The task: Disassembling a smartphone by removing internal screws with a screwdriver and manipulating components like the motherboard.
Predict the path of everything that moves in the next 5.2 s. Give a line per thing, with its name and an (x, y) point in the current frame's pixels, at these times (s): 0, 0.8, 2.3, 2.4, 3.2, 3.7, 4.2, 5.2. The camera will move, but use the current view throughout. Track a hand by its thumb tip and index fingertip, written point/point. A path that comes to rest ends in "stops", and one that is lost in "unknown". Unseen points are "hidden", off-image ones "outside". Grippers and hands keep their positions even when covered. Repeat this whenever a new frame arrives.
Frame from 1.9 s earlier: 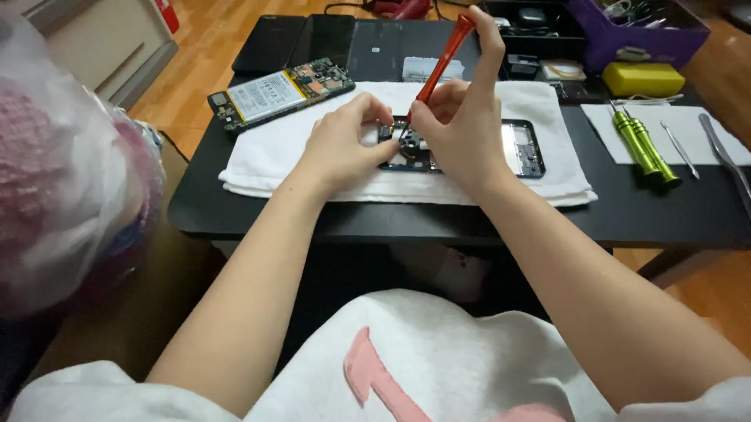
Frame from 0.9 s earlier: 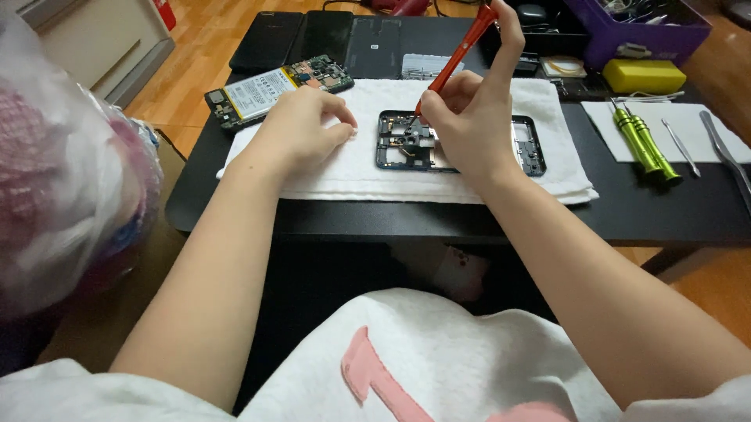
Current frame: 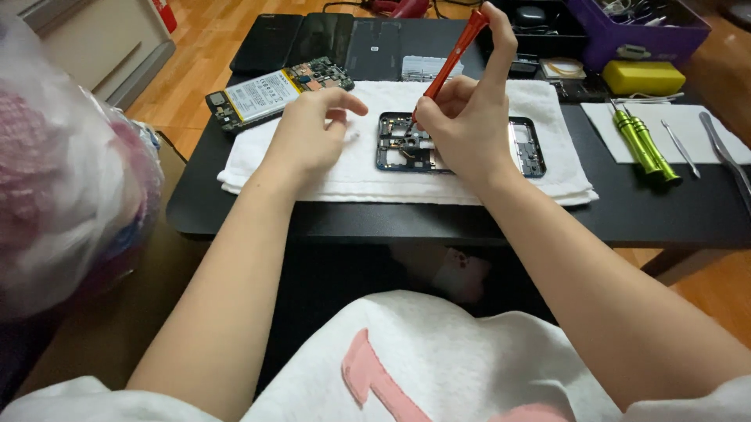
left hand: (339, 115)/(367, 116) (390, 140)/(393, 125) (407, 178)/(402, 100) (408, 176)/(397, 102) (409, 177)/(396, 106) (410, 176)/(395, 108) (408, 173)/(403, 112) (405, 141)/(404, 147)
right hand: (425, 103)/(478, 10) (430, 100)/(488, 6) (437, 96)/(500, 8) (418, 101)/(472, 10) (429, 104)/(479, 16) (424, 108)/(475, 18) (428, 100)/(485, 16) (431, 91)/(501, 10)

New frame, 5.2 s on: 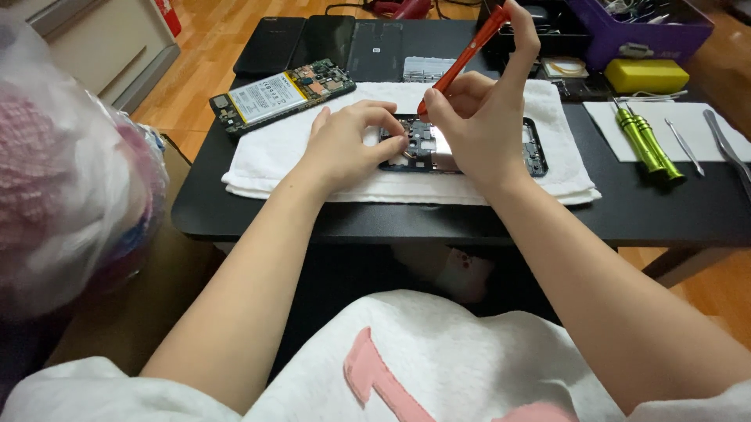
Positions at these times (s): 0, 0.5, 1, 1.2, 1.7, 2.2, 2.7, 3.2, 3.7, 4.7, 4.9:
red precision screwdriver: (461, 62) (455, 69) (444, 72) (445, 72) (450, 69) (445, 74) (455, 70) (464, 63) (477, 59) (453, 74) (453, 74)
left hand: (406, 141)/(404, 147) (386, 133)/(400, 133) (388, 135)/(396, 131) (384, 143)/(397, 123) (409, 178)/(402, 103) (409, 178)/(400, 99) (411, 163)/(405, 111) (412, 139)/(405, 144) (403, 130)/(401, 135) (394, 143)/(407, 130) (394, 142)/(406, 132)
right hand: (431, 91)/(500, 9) (426, 100)/(490, 17) (419, 108)/(475, 20) (421, 108)/(481, 19) (421, 102)/(486, 19) (415, 106)/(475, 20) (427, 94)/(503, 15) (427, 92)/(506, 10) (444, 82)/(530, 3) (426, 106)/(482, 21) (427, 108)/(480, 21)

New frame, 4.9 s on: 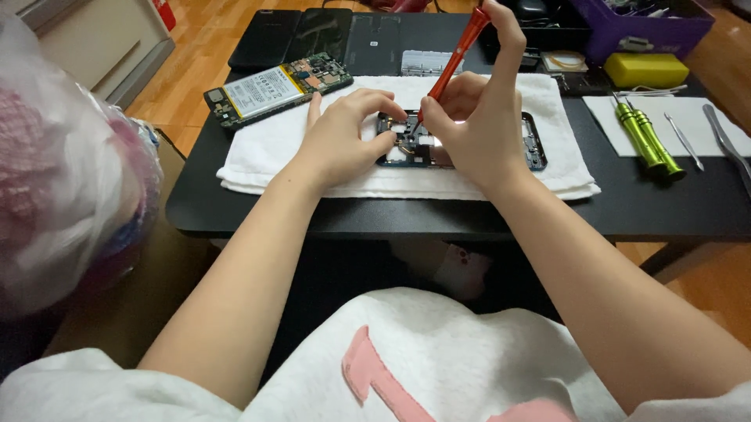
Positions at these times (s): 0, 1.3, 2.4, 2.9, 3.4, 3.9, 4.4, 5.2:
red precision screwdriver: (452, 66) (463, 63) (522, 48) (549, 78) (541, 82) (535, 83) (531, 83) (514, 93)
left hand: (393, 136)/(404, 126) (402, 139)/(408, 132) (419, 98)/(413, 104) (435, 72)/(438, 74) (402, 68)/(420, 79) (400, 61)/(413, 71) (416, 58)/(417, 79) (349, 115)/(370, 96)
right hand: (425, 101)/(480, 11) (434, 88)/(506, 7) (493, 61)/outside (555, 71)/(590, 67) (551, 77)/(586, 66) (549, 77)/(578, 65) (551, 76)/(575, 68) (500, 103)/(555, 37)

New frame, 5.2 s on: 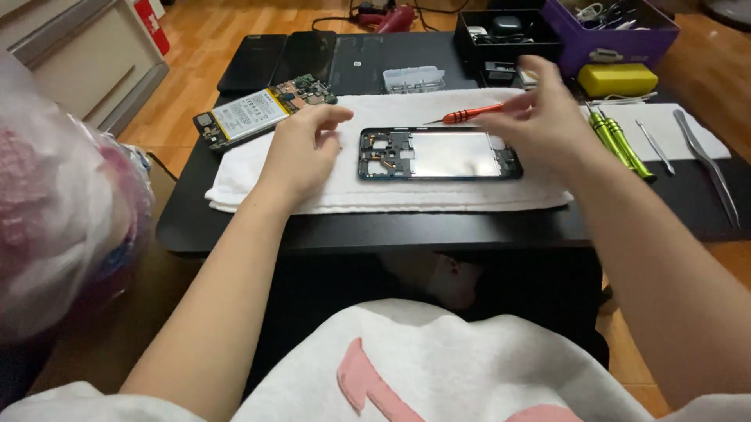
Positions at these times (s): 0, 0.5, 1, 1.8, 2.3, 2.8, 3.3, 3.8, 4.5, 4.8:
black phone midframe with silver plate: (440, 154) (433, 145) (414, 71) (344, 46) (318, 36) (302, 61) stops
phone body with exposed battery and motherboard: (266, 110) (266, 110) (266, 110) (266, 110) (266, 110) (266, 110) (272, 108) (270, 107) (265, 88) (279, 60)
left hand: (332, 135)/(352, 117) (344, 141)/(356, 123) (402, 82)/(403, 92) (326, 75)/(330, 81) (283, 51)/(267, 53) (260, 63)/(236, 53) (304, 134)/(261, 75) (297, 123)/(265, 69) (289, 104)/(265, 71) (294, 73)/(279, 71)
right hand: (474, 119)/(523, 56) (463, 186)/(461, 109) (406, 136)/(467, 64) (448, 124)/(439, 130) (440, 139)/(427, 144) (441, 140)/(427, 147) (432, 145)/(426, 140) (436, 142)/(426, 148) (440, 142)/(430, 147) (414, 144)/(413, 141)

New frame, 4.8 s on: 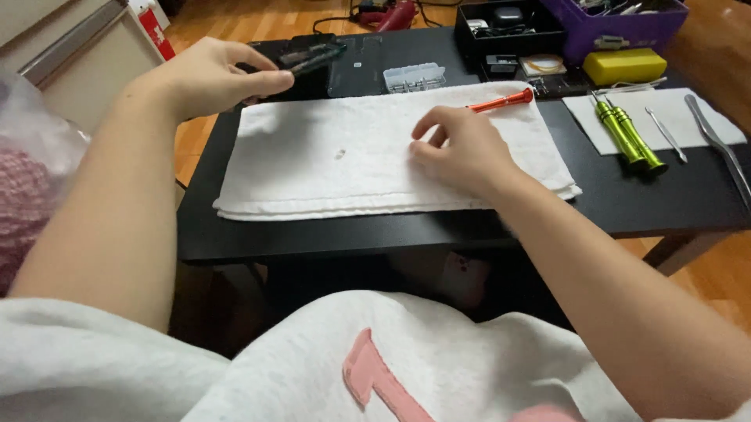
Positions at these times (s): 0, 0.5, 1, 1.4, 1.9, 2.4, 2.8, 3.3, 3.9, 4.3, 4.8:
red precision screwdriver: (488, 105) (488, 105) (488, 105) (488, 105) (488, 105) (488, 105) (478, 109) (510, 18) (494, 83) (499, 87) (506, 86)
phone body with exposed battery and motherboard: (277, 68) (258, 107) (240, 99) (376, 110) (347, 143) (344, 142) (343, 141) (361, 142) (356, 153) (362, 153) (362, 156)
left hand: (292, 80)/(278, 79) (298, 104)/(292, 115) (280, 47)/(271, 127) (395, 125)/(391, 97) (390, 153)/(377, 112) (389, 155)/(367, 115) (389, 155)/(367, 116) (397, 168)/(387, 122) (395, 171)/(391, 129) (401, 148)/(391, 137) (437, 172)/(399, 103)
right hand: (414, 144)/(413, 141) (345, 154)/(348, 156) (365, 131)/(355, 127) (506, 62)/(495, 57) (563, 71)/(563, 68) (586, 51)/(570, 48) (471, 115)/(464, 114) outside (495, 58)/(467, 93) (482, 74)/(468, 102) (487, 76)/(480, 85)

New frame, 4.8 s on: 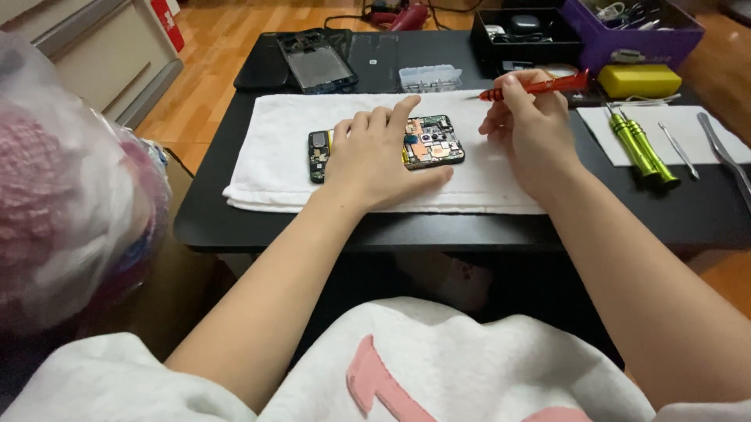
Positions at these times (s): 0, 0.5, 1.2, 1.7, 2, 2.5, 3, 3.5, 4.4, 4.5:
red precision screwdriver: (528, 89) (528, 105) (524, 112) (520, 112) (523, 111) (525, 109) (530, 104) (528, 106) (521, 115) (523, 114)
left hand: (451, 171)/(416, 100) (448, 175)/(417, 92) (450, 168)/(418, 119) stops
right hand: (507, 79)/(499, 87) (501, 82)/(504, 98) (490, 77)/(501, 119) (496, 81)/(504, 121) (495, 82)/(501, 123) (498, 81)/(506, 121) (504, 77)/(497, 117) (501, 78)/(493, 119) (494, 80)/(494, 116) (495, 80)/(493, 115)

